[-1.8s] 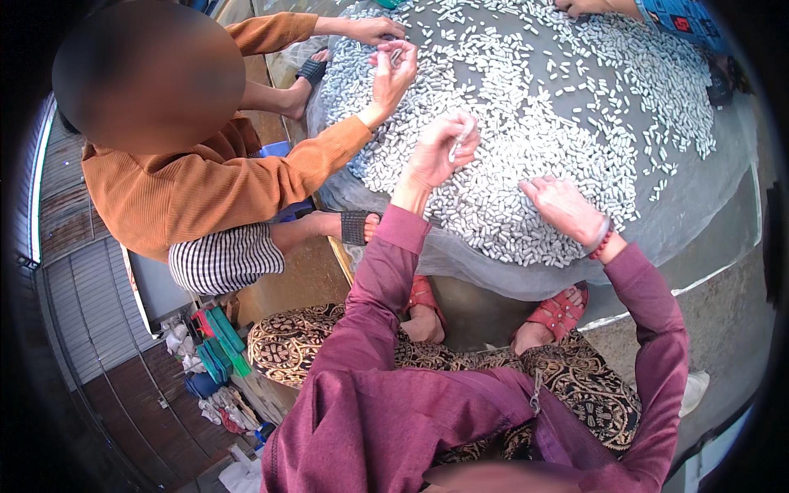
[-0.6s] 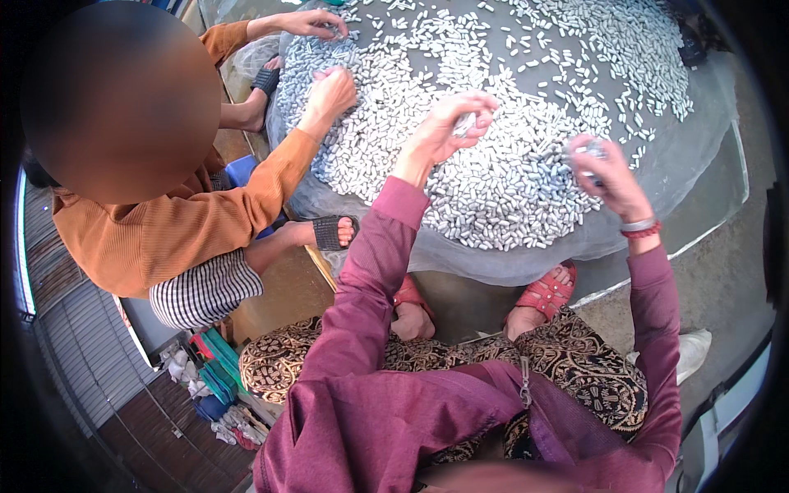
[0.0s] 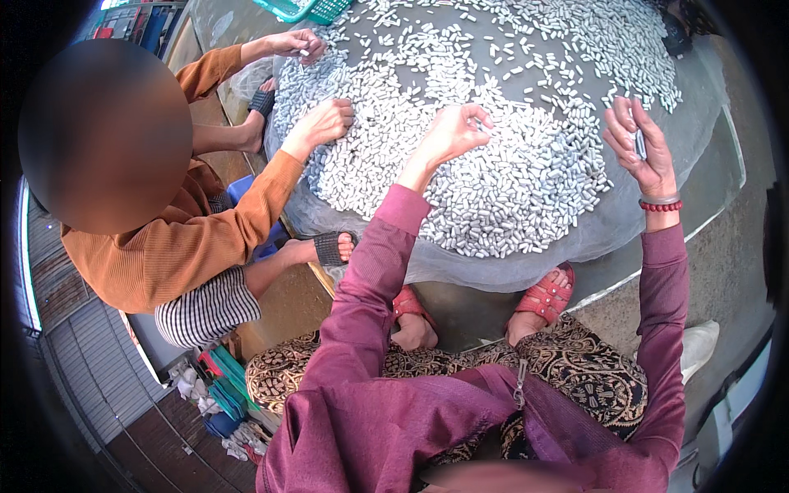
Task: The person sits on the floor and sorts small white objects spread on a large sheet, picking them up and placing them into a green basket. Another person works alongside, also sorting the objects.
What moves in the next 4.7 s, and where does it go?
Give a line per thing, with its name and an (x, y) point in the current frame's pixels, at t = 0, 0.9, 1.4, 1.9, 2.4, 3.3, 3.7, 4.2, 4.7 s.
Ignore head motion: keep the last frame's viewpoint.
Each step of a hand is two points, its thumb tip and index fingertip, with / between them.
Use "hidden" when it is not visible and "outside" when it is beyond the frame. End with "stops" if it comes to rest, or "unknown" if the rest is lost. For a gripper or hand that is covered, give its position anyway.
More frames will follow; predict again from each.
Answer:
handful of small silvery-white pieces: (477, 126) hidden hidden hidden (440, 115) (441, 116) (400, 82) hidden hidden
handful of small silvery-white pieces: (639, 141) (565, 136) (632, 149) hidden hidden hidden hidden hidden hidden
left hand: (491, 139)/(491, 132) (536, 95)/(530, 99) (497, 84)/(498, 91) (501, 110)/(494, 107) (445, 110)/(454, 107) (444, 102)/(454, 110) (410, 69)/(418, 68) (466, 164)/(465, 155) (479, 134)/(476, 124)
right hand: (638, 99)/(635, 129) (559, 138)/(556, 131) (629, 114)/(626, 131) (520, 101)/(516, 90) (541, 115)/(538, 112) (512, 143)/(497, 131) (532, 177)/(522, 168) (569, 180)/(552, 158) (557, 160)/(546, 146)

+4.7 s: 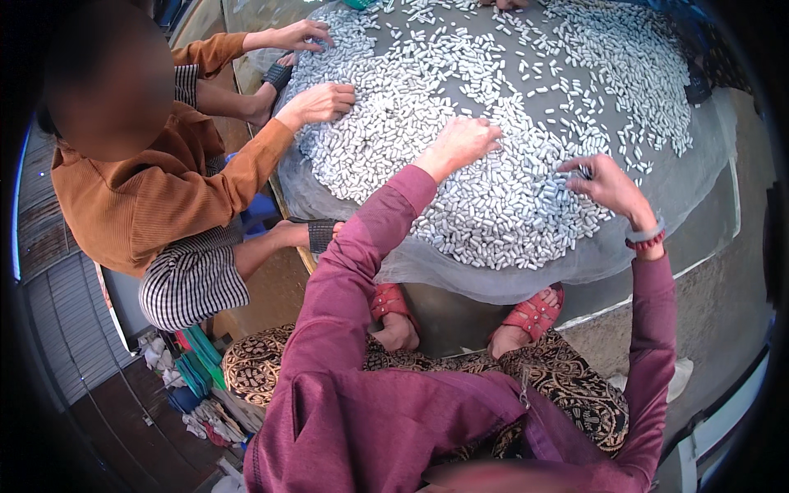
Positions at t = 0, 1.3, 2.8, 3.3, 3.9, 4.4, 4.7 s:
handful of small silvery-white pieces: hidden (459, 152) hidden (482, 136) (540, 174) outside hidden
handful of small silvery-white pieces: hidden (570, 156) (666, 199) (624, 176) (544, 170) outside hidden
left hand: (497, 145)/(496, 134) (469, 156)/(466, 155) (553, 134)/(553, 128) (492, 128)/(496, 130) (522, 141)/(560, 142) outside outside
right hand: (572, 184)/(563, 169) (554, 160)/(561, 160) (675, 165)/(665, 176) (625, 142)/(616, 153) (528, 188)/(529, 156) (624, 146)/(614, 126) (579, 122)/(572, 99)

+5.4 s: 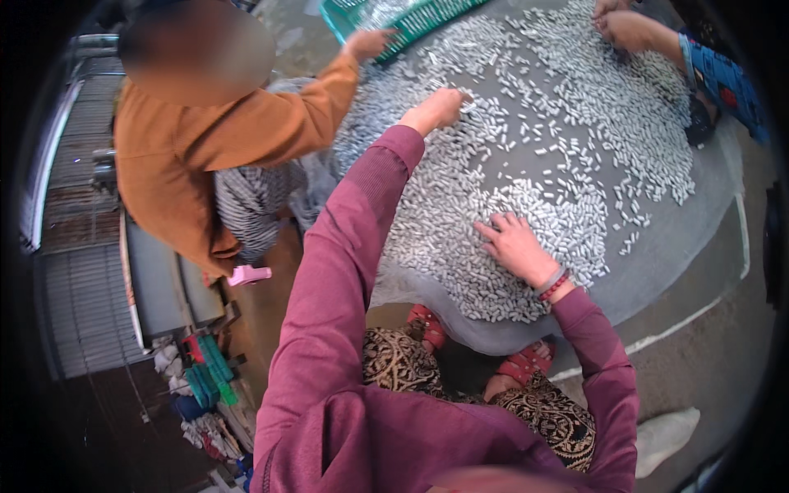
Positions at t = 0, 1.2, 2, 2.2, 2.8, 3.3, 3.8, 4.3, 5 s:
small bunch of slender silvery pieces: hidden hidden hidden (569, 206) (489, 227) (516, 245) (531, 249) (545, 253) (506, 246)
left hand: (462, 113)/(475, 99) (464, 176)/(466, 170) (455, 160)/(468, 150) (446, 142)/(454, 157) (518, 137)/(516, 123) (501, 74)/(502, 74) (535, 216)/(536, 200) (483, 96)/(483, 92) (494, 121)/(498, 115)
right hand: (493, 241)/(484, 223) (474, 234)/(476, 223) (536, 183)/(536, 180) (573, 188)/(572, 186) (472, 227)/(485, 206) (504, 240)/(502, 229) (561, 219)/(544, 202) (559, 231)/(555, 229) (504, 222)/(504, 213)

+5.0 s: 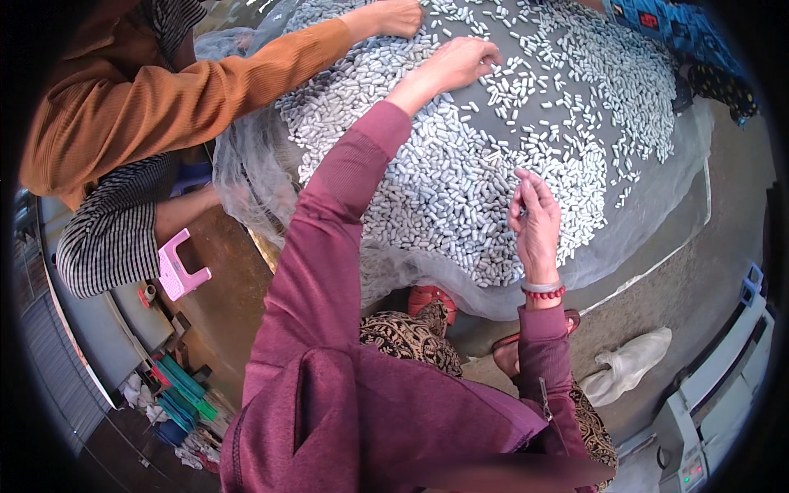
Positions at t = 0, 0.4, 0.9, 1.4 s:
small bunch of slender silvery pieces: (523, 212) (495, 157) (550, 173) (587, 220)
left hand: (490, 67)/(494, 61) (494, 106)/(495, 106) (499, 105)/(504, 99) (538, 109)/(541, 83)
right hand: (520, 186)/(515, 174) (501, 163)/(501, 160) (558, 152)/(552, 161) (607, 192)/(597, 212)

